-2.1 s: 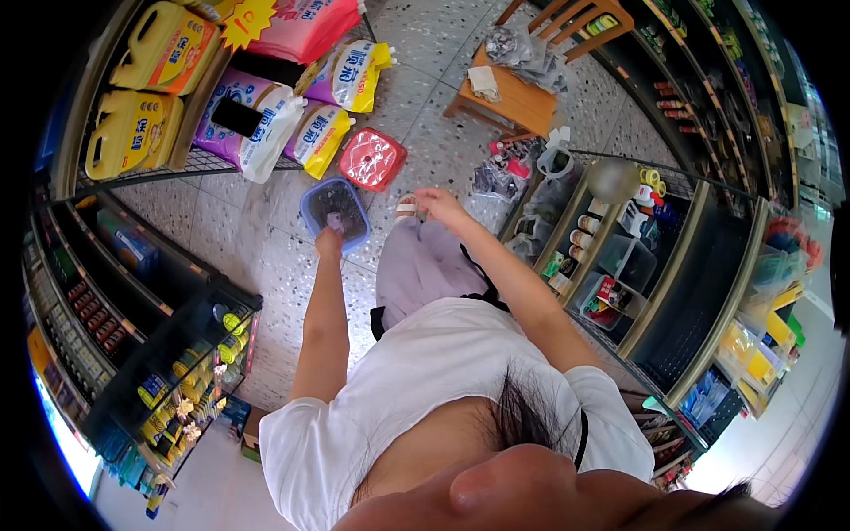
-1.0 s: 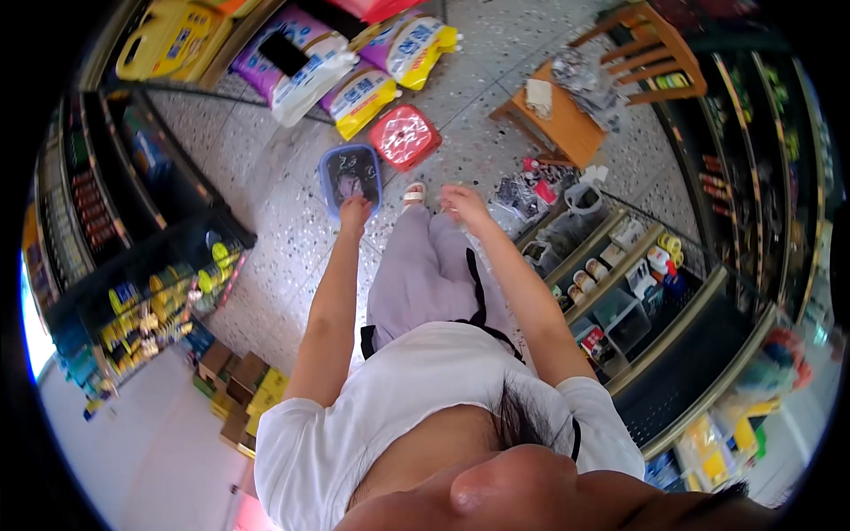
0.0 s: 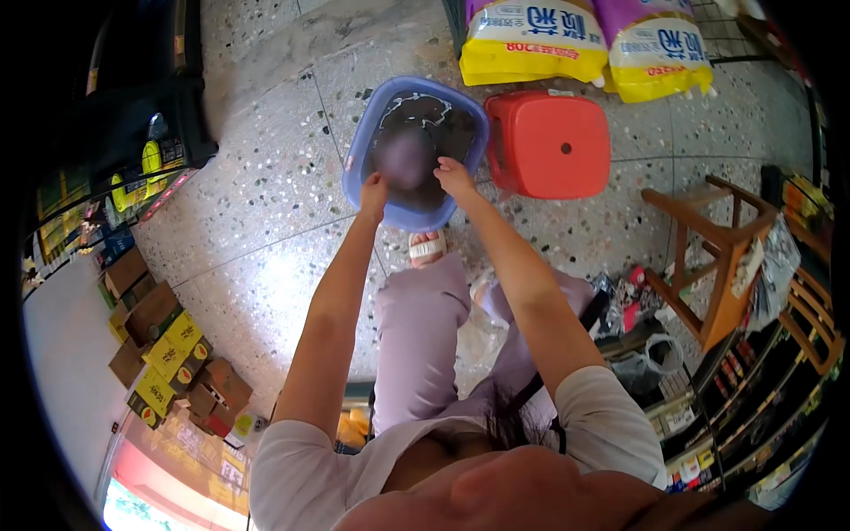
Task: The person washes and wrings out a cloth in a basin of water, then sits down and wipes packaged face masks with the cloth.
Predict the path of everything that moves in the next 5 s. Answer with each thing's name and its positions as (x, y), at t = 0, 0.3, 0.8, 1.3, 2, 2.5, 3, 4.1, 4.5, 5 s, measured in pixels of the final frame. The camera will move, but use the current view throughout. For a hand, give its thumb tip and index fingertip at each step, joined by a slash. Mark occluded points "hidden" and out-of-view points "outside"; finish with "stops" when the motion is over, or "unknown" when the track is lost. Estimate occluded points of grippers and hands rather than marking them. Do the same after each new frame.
purple cloth: (405, 155) (406, 151) (407, 159) (400, 165) (403, 146) (411, 161) (401, 161) (410, 175) (415, 178) (409, 173)
left hand: (388, 172)/(388, 171) (398, 153)/(389, 157) (378, 159)/(391, 157) (402, 151)/(414, 148) (400, 153)/(387, 152) (394, 152)/(408, 153) (385, 151)/(390, 153) (392, 167)/(407, 158) (399, 167)/(416, 158) (423, 181)/(420, 176)
right hand: (432, 170)/(438, 158) (413, 162)/(423, 152) (421, 148)/(420, 144) (389, 166)/(402, 166) (428, 151)/(423, 129) (388, 190)/(391, 180) (412, 142)/(414, 134) (417, 151)/(411, 152) (407, 164)/(394, 156) (389, 153)/(387, 162)

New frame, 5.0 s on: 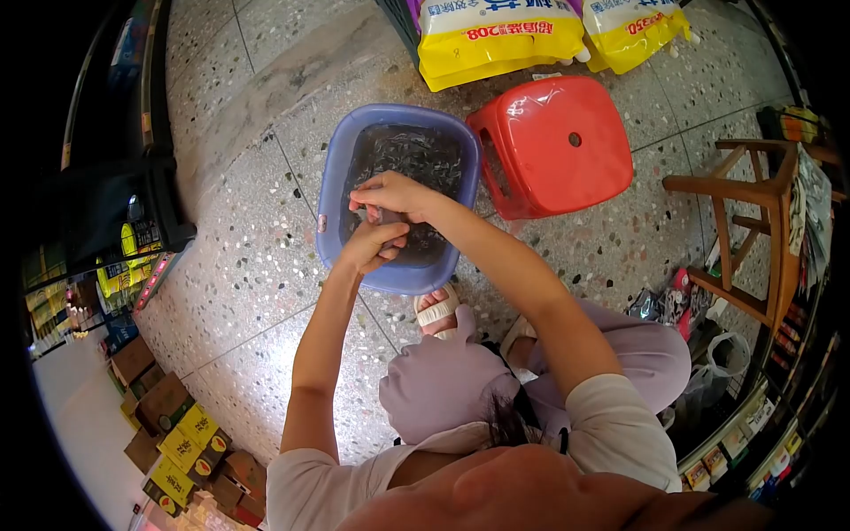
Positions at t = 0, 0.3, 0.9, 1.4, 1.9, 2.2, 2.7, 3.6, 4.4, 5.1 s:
purple cloth: (384, 219) (380, 223) (390, 220) (511, 86) (643, 138) (707, 221) (709, 246) (784, 312) (779, 319) (746, 353)
red plastic stool: (554, 146) (554, 146) (554, 146) (553, 153) (562, 293) (553, 330) (578, 331) stops
wooden chair: (768, 228) (768, 228) (768, 228) (768, 228) (768, 228) (768, 228) (768, 228) (768, 228) (780, 235) (750, 226)
left hand: (404, 226)/(400, 222) (405, 225)/(400, 228) (413, 226)/(403, 213) (531, 110)/(518, 79) (649, 166)/(645, 136) (708, 251)/(707, 222) (708, 272)/(704, 246) (780, 292)/(761, 264) (777, 205)/(759, 200) (732, 205)/(721, 206)
right hand: (354, 198)/(354, 210) (360, 197)/(365, 209) (377, 200)/(379, 206) (566, 99)/(573, 75) (583, 268)/(579, 248) (556, 336)/(551, 321) (667, 267)/(652, 262) (789, 316)/(790, 309) (786, 326)/(783, 310) (752, 359)/(753, 338)

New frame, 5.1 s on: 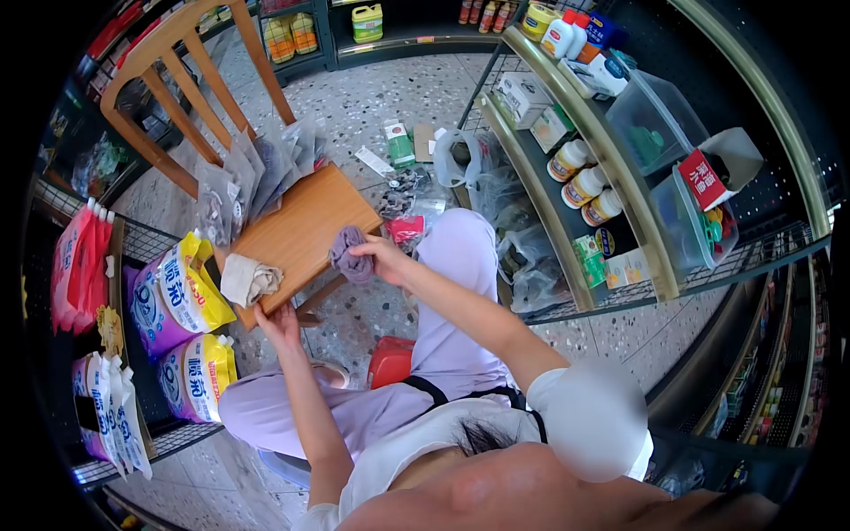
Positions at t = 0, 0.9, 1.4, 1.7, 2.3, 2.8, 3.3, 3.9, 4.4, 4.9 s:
purple cloth: (352, 254) (356, 279) (352, 260) (352, 260) (347, 255) (327, 247) (331, 247) (344, 246) (338, 231) (320, 167)
wooden chair: (286, 231) (292, 251) stops
off-white rag: (248, 280) (243, 299) (306, 324) (353, 346) (200, 368) (89, 437) (95, 445) stops
camouflage face mask packet: (219, 206) (219, 206) (219, 206) (219, 206) (219, 206) (219, 206) (219, 206) (215, 230) (214, 219) (233, 197)
left hand: (255, 299)/(266, 289) (267, 304)/(230, 299) (310, 348)/(304, 326) (349, 349)/(345, 338) (202, 387)/(190, 376) (92, 435)/(85, 436) (176, 286)/(168, 284) (207, 257)/(212, 260) (205, 247)/(207, 249) (220, 220)/(225, 224)
right hand: (352, 249)/(344, 240) (356, 276)/(351, 259) (351, 256)/(348, 241) (353, 258)/(349, 247) (345, 246)/(342, 237) (323, 240)/(321, 232) (325, 239)/(325, 227) (338, 243)/(343, 227) (339, 213)/(336, 203) (314, 149)/(306, 157)

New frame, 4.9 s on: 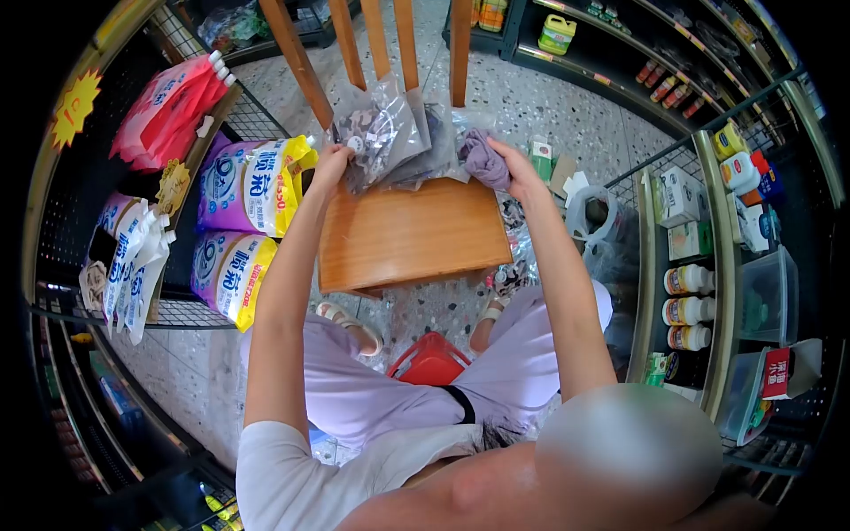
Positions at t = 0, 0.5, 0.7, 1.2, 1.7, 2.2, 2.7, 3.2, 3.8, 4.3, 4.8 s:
purple cloth: (483, 159) (484, 159) (487, 162) (536, 204) (498, 165) (532, 180) (516, 222) (456, 225) (460, 321) (482, 310) (392, 270)
camouflage face mask packet: (376, 133) (382, 131) (391, 131) (474, 152) (429, 139) (398, 171) (390, 259) (381, 256) stops
stack of packaged face masks: (425, 143) (424, 144) (434, 143) (502, 164) (465, 132) (415, 144) stops
left hand: (351, 148)/(353, 154) (359, 141)/(362, 143) (371, 144)/(372, 144) (446, 150)/(446, 148) (397, 147)/(396, 144) (356, 181)/(359, 181) (361, 275)/(351, 270) (423, 286)/(404, 254) (482, 310)/(481, 303) (425, 293)/(415, 283) (380, 302)/(391, 309)
right hand: (487, 139)/(474, 141) (484, 138)/(473, 141) (491, 142)/(482, 144) (543, 176)/(532, 168) (496, 139)/(488, 135) (548, 160)/(535, 156) (531, 205)/(526, 192) (478, 202)/(477, 181) (484, 317)/(485, 274) (483, 297)/(473, 279) (400, 281)/(387, 261)

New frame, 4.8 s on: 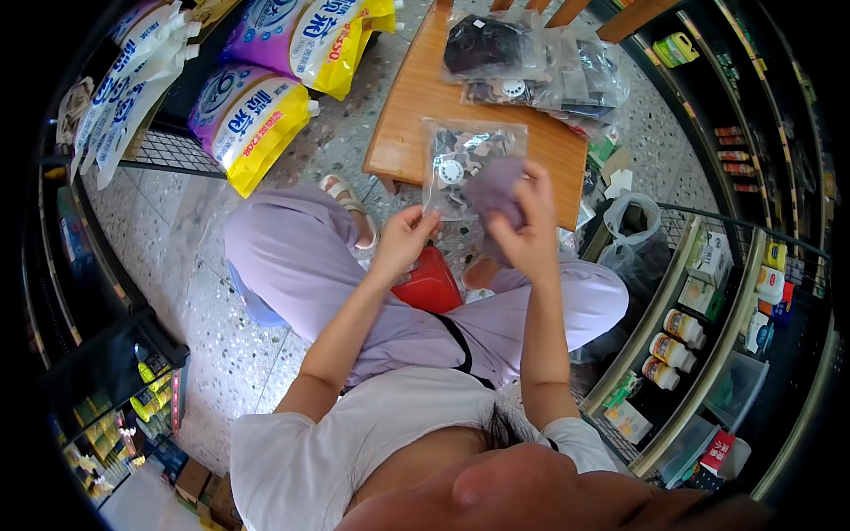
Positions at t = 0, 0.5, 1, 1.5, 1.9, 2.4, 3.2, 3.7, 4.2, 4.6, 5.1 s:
purple cloth: (497, 194) (438, 172) (514, 185) (570, 198) (438, 167) (445, 126) (516, 158) (572, 186) (577, 185) (577, 187) (565, 177)
camouflage face mask packet: (466, 162) (486, 154) (483, 160) (480, 162) (484, 152) (490, 162) (478, 169) (471, 170) (461, 52) (465, 36) (458, 36)
left hand: (436, 212)/(440, 223) (433, 199)/(441, 204) (435, 198)/(443, 200) (432, 188)/(441, 201) (430, 187)/(436, 203) (432, 187)/(438, 205) (437, 184)/(443, 201) (420, 185)/(430, 195) (400, 66)/(406, 64) (436, 58)/(415, 50) (425, 54)/(409, 49)
right hand: (498, 210)/(498, 182) (443, 196)/(441, 180) (514, 199)/(517, 184) (578, 200)/(582, 186) (446, 193)/(443, 176) (443, 136)/(441, 120) (519, 151)/(519, 137) (576, 182)/(583, 173) (579, 185)/(585, 176) (579, 186)/(587, 177) (566, 178)/(574, 166)

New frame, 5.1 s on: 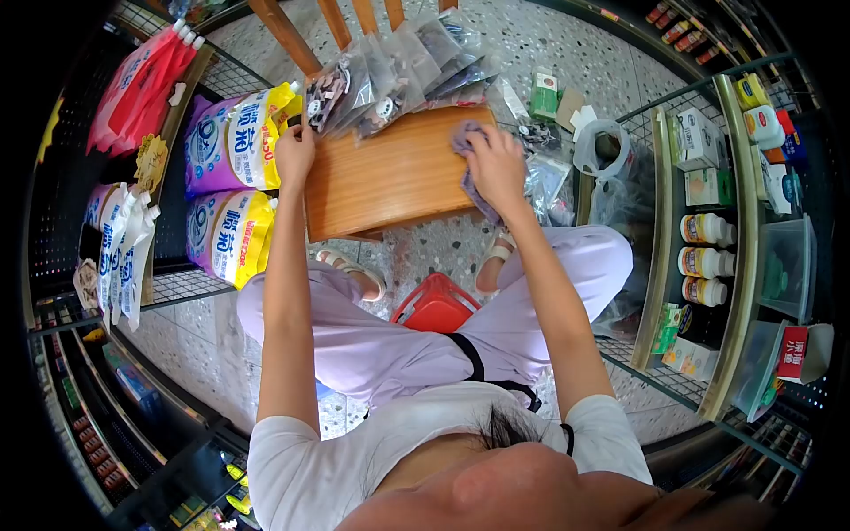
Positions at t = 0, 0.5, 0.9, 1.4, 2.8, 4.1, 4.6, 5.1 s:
camouflage face mask packet: hidden hidden hidden hidden (537, 217) (408, 28) (405, 44) (396, 62)
left hand: (308, 127)/(298, 128) (387, 145)/(377, 132) (528, 149)/(531, 139) (523, 134)/(525, 127) (517, 135)/(520, 128) (364, 97)/(326, 75) (387, 100)/(357, 79) (381, 113)/(362, 92)
right hand: (471, 154)/(471, 139) (505, 138)/(505, 122) (587, 190)/(586, 185) (525, 207)/(540, 208) (551, 225)/(558, 211) (422, 31)/outside (432, 26)/outside (565, 136)/(568, 131)

